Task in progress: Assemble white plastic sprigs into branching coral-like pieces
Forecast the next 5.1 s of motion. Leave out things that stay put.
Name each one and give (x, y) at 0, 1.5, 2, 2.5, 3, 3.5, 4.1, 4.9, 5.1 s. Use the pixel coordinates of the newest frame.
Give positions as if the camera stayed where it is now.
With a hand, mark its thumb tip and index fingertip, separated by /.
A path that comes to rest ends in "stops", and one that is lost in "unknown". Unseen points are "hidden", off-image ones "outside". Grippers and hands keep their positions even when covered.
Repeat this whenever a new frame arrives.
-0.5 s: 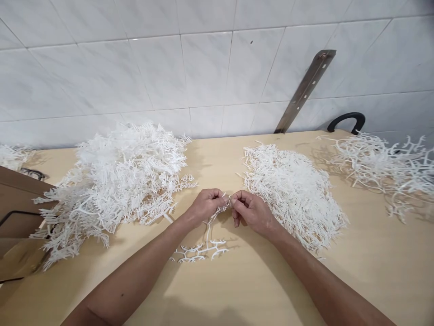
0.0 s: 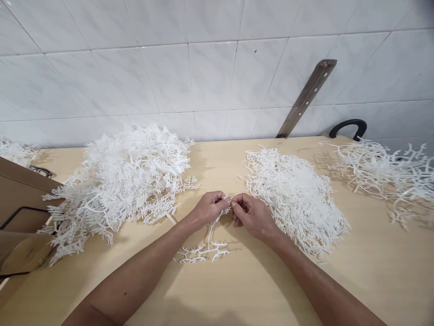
right hand: (230, 203)/(231, 206) (234, 201)/(235, 205) (234, 200)/(234, 205) (237, 201)/(238, 198) (229, 204)/(229, 210) (228, 208)/(229, 213) (229, 209)/(230, 215) (232, 204)/(232, 208) (237, 199)/(238, 203)

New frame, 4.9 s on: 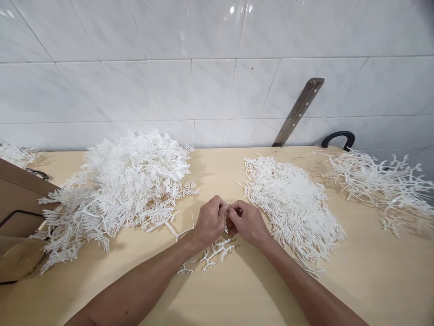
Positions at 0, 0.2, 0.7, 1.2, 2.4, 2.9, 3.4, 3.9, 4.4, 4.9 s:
sparse white plastic branching stem: (210, 244) (211, 249) (216, 237) (215, 235) (213, 241) (211, 244) (211, 247) (214, 240) (215, 240) (215, 246)
right hand: (231, 211)/(232, 215) (236, 205)/(237, 209) (256, 197)/(257, 198) (233, 206)/(229, 207) (228, 211)/(227, 214) (232, 216)/(235, 221) (234, 218)/(235, 220) (240, 206)/(242, 207) (230, 208)/(228, 211) (229, 211)/(228, 215)

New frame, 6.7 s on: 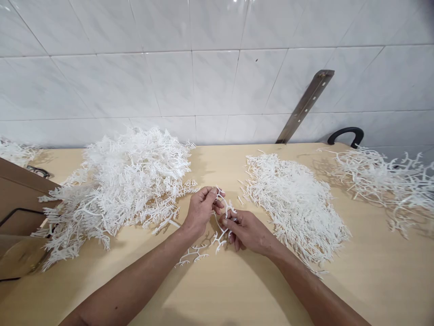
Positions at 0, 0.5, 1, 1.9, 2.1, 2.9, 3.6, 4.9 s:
sparse white plastic branching stem: (214, 226) (209, 222) (217, 214) (225, 206) (225, 203) (215, 228) hidden hidden
left hand: (220, 188)/(222, 196) (209, 220)/(207, 211) (226, 200)/(216, 204) (221, 186)/(215, 193) (218, 183)/(212, 191) (207, 173)/(201, 184) (192, 195)/(190, 204) (218, 208)/(224, 203)
right hand: (223, 220)/(227, 229) (240, 210)/(234, 214) (231, 211)/(226, 210) (236, 207)/(232, 208) (234, 221)/(227, 200) (226, 229)/(231, 240) (250, 200)/(245, 194) (223, 197)/(224, 202)

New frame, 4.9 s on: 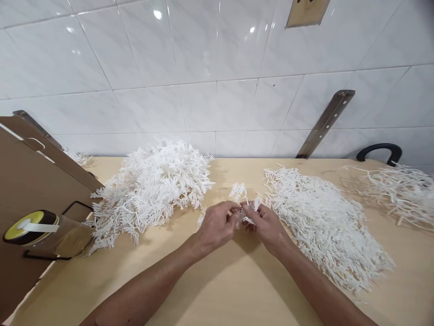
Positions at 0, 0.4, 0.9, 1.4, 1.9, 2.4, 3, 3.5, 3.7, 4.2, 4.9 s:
bushy white plastic branch: (241, 206) (243, 206) (230, 210) (229, 209) (225, 207) (224, 219) (226, 226) (228, 226) (228, 225) (223, 222) (231, 219)
left hand: (238, 214)/(244, 210) (234, 209)/(240, 198) (232, 194)/(229, 199) (229, 190)/(230, 196) (231, 188)/(229, 195) (237, 200)/(238, 198) (234, 206)/(243, 203) (234, 204)/(242, 204) (237, 203)/(243, 200) (235, 203)/(236, 201) (231, 201)/(237, 199)
right hand: (243, 204)/(243, 210) (245, 209)/(242, 199) (242, 209)/(247, 217) (252, 201)/(254, 210) (233, 217)/(238, 226) (235, 226)/(240, 233) (240, 237)/(238, 231) (257, 209)/(254, 211) (250, 217)/(246, 214) (257, 213)/(255, 214) (256, 213)/(253, 214)

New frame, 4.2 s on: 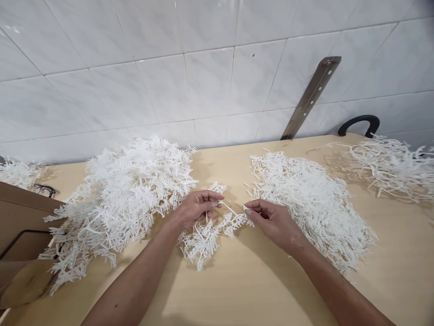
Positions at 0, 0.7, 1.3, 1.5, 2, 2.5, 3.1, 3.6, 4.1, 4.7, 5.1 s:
bushy white plastic branch: (210, 226) (219, 222) (216, 215) (216, 214) (220, 213) (222, 215) (225, 213) (224, 212) (224, 210) (225, 208) (225, 212)
left hand: (221, 204)/(222, 200) (216, 202)/(223, 198) (231, 226)/(241, 216) (231, 221)/(239, 213) (232, 207)/(226, 216) (238, 210)/(228, 227) (236, 213)/(233, 219) (232, 206)/(226, 221) (234, 211)/(232, 219) (233, 214)/(225, 220) (234, 212)/(224, 221)
right hand: (245, 211)/(244, 211) (245, 212)/(242, 211) (249, 207)/(244, 211) (250, 207)/(245, 206) (247, 210)/(245, 206) (243, 210)/(240, 214) (242, 210)/(241, 215) (241, 209)/(241, 219) (242, 211)/(240, 217) (246, 213)/(244, 219) (268, 203)/(269, 206)

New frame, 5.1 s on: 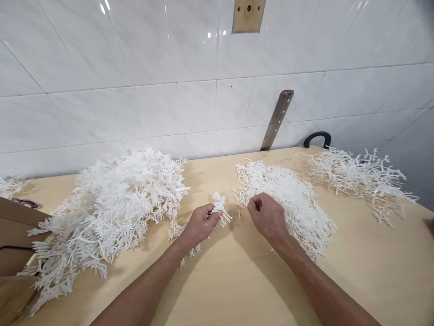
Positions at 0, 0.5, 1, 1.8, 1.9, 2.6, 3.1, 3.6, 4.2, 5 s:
right hand: (251, 204)/(252, 207) (228, 213)/(227, 221) (230, 216)/(228, 220) (236, 209)/(236, 212) (238, 208)/(239, 210) (230, 213)/(227, 217) (227, 215)/(225, 220) (228, 215)/(227, 220) (256, 199)/(257, 197) (229, 215)/(225, 219)

